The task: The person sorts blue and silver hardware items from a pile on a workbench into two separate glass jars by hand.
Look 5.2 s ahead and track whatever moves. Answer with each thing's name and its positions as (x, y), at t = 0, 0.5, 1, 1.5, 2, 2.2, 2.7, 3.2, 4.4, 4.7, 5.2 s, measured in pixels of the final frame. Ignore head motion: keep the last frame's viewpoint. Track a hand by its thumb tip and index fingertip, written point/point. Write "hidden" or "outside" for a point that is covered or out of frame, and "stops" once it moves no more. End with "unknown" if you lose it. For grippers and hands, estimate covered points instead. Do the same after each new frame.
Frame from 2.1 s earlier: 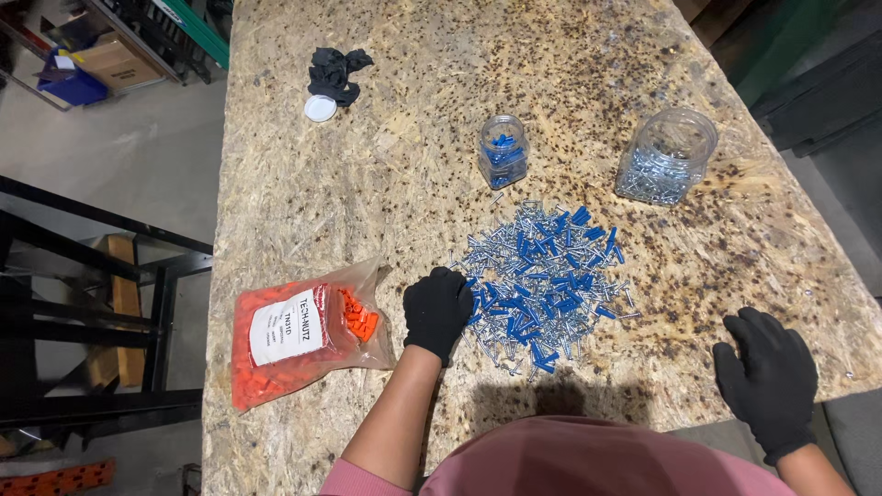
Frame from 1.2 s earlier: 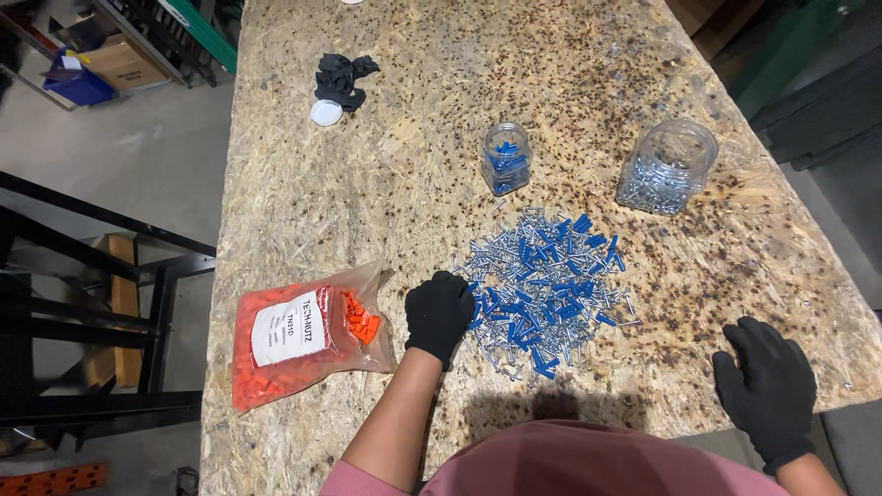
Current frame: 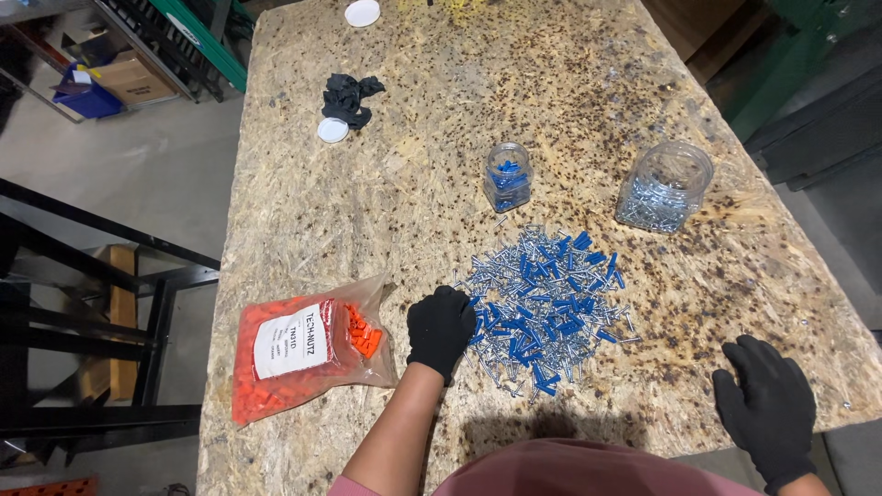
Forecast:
blue plastic wall anchor: (474, 300) (476, 293) (499, 165) hidden hidden hidden hidden hidden hidden hidden hidden
left hand: (471, 313)/(464, 314) (473, 303)/(467, 311) (499, 177)/(495, 179) (477, 215)/(476, 212) (480, 343)/(472, 327) (482, 341)/(474, 325) (482, 343)/(477, 335) (481, 344)/(476, 338) (474, 332)/(473, 309) (487, 327)/(478, 315) (490, 322)/(475, 326)

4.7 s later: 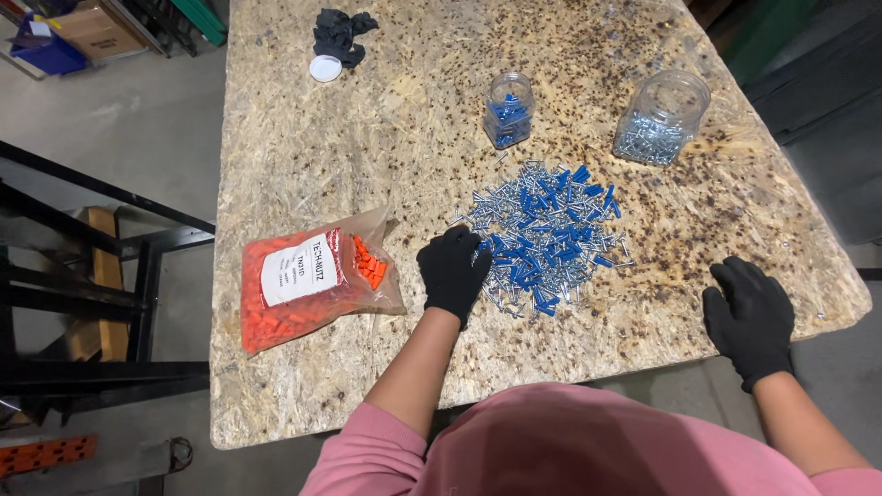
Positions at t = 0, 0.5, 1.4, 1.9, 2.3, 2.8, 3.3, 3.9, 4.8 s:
blue plastic wall anchor: (482, 245) (485, 239) (482, 204) hidden hidden hidden hidden hidden hidden
left hand: (489, 256)/(480, 245) (491, 251)/(477, 255) (485, 209)/(480, 207) (505, 77)/(498, 66) (466, 85)/(475, 82) (470, 251)/(466, 254) (481, 256)/(480, 252) (475, 155)/(473, 160) (501, 175)/(501, 169)

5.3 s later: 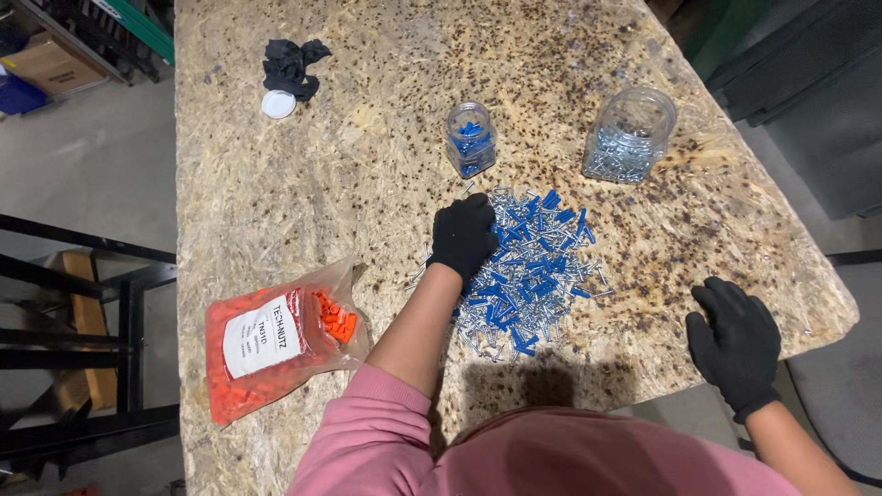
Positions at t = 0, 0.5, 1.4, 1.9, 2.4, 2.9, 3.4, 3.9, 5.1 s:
left hand: (489, 239)/(486, 231) (474, 118)/(463, 113) (435, 268)/(426, 260) (441, 257)/(435, 256) (443, 230)/(433, 238) (462, 124)/(457, 129) (511, 243)/(490, 243) (504, 248)/(482, 239) (459, 393)/(453, 365)
right hand: (688, 317)/(693, 298) (687, 316)/(693, 296) (689, 319)/(695, 299) (688, 318)/(693, 299) (688, 318)/(695, 301) (690, 315)/(695, 297) (692, 318)/(695, 302) (692, 320)/(695, 302) (617, 244)/(609, 223)

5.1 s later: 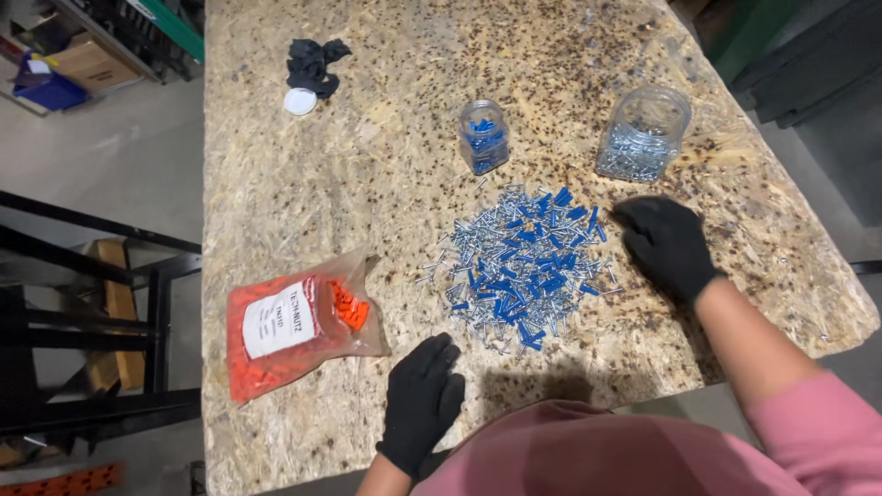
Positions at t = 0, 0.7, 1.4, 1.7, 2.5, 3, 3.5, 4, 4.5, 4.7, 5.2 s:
blue plastic wall anchor: (594, 218) (564, 180) (480, 127) hidden hidden hidden hidden hidden hidden hidden hidden
blue plastic wall anchor: (601, 233) hidden hidden hidden (597, 241) (597, 239) (528, 142) hidden hidden hidden hidden
blue plastic wall anchor: hidden hidden hidden hidden (577, 216) (577, 216) (577, 216) (577, 216) (564, 205) (552, 179) hidden
left hand: (461, 379)/(456, 352) (443, 383)/(431, 343) (455, 365)/(437, 329) (456, 361)/(438, 328) (401, 348)/(399, 316) (468, 373)/(456, 337) stops
right hand: (623, 238)/(616, 217) (563, 187)/(566, 177) (494, 122)/(492, 117) (568, 191)/(572, 188) (607, 243)/(597, 230) (603, 244)/(604, 231) (528, 151)/(536, 145) (572, 184)/(570, 172) (571, 209)/(573, 200) (556, 186)/(558, 180) (513, 115)/(506, 107)

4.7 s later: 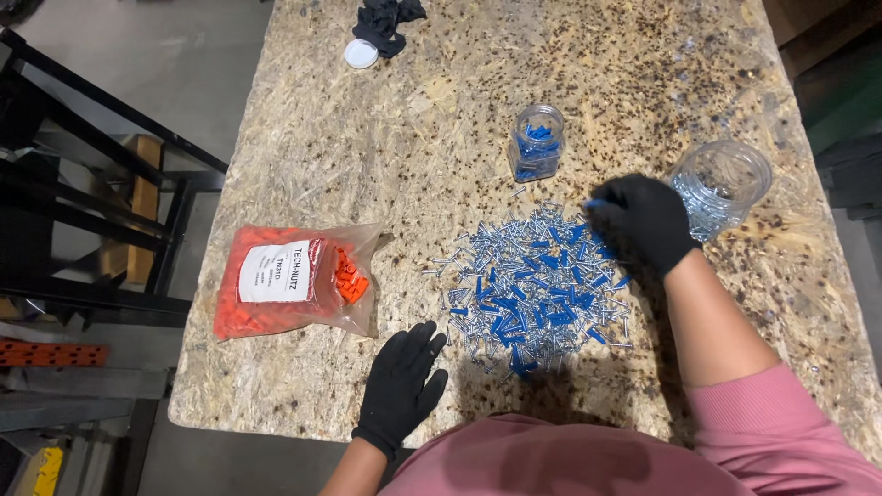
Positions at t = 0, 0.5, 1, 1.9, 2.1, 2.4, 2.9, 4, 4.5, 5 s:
right hand: (597, 213)/(601, 207) (576, 126)/(570, 116) (582, 238)/(585, 232) (559, 235)/(560, 225) (558, 249)/(563, 232) (560, 217)/(568, 207) (564, 115)/(561, 116) (557, 123)/(557, 116) (547, 272)/(564, 267) (545, 268)/(561, 259)

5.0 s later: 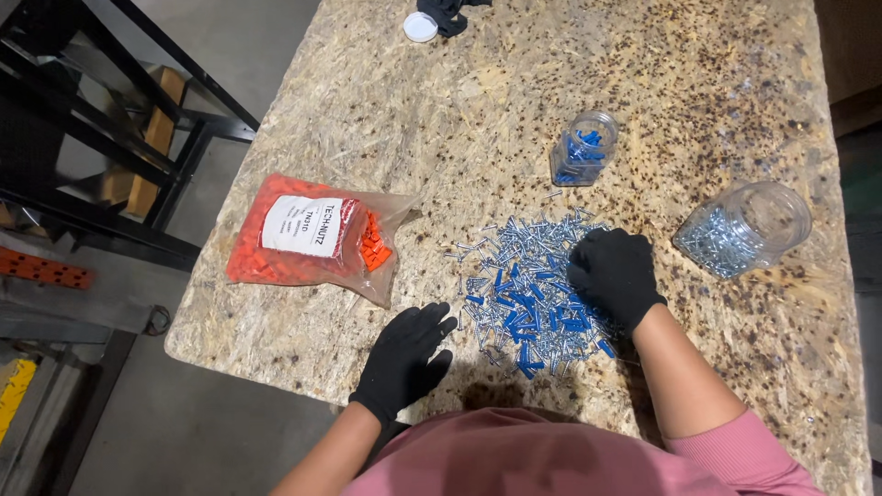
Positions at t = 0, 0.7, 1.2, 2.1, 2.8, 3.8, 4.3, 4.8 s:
blue plastic wall anchor: hidden hidden (605, 244) (605, 119) hidden hidden hidden hidden
blue plastic wall anchor: hidden hidden hidden hidden (620, 249) (592, 136) hidden hidden
blue plastic wall anchor: hidden hidden hidden hidden hidden hidden (613, 246) (619, 207)
right hand: (564, 274)/(580, 268) (612, 120)/(613, 111) (610, 250)/(611, 238) (603, 134)/(608, 123) (630, 261)/(631, 255) (601, 138)/(605, 132) (608, 262)/(622, 265) (613, 255)/(626, 256)

